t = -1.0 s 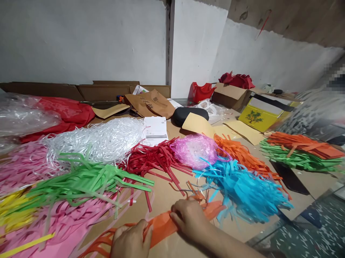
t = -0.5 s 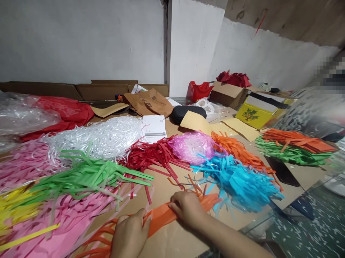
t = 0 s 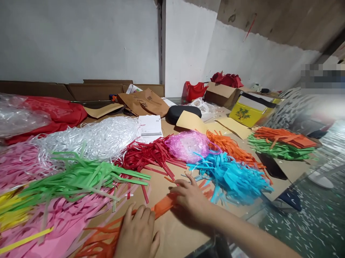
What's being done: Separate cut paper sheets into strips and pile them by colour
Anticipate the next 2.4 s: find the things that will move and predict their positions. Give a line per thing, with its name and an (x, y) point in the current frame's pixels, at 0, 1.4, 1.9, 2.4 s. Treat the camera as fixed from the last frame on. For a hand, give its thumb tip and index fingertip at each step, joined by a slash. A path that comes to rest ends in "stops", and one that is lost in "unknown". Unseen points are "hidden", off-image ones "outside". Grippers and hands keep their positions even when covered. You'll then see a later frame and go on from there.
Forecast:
orange fringed paper sheet: (163, 206) (161, 206) (160, 213) (160, 214)
left hand: (155, 224)/(154, 216) (153, 216)/(151, 211) (139, 225)/(147, 228) (143, 216)/(140, 225)
right hand: (173, 207)/(173, 205) (170, 201)/(168, 199) (173, 208)/(174, 209) (174, 202)/(177, 203)

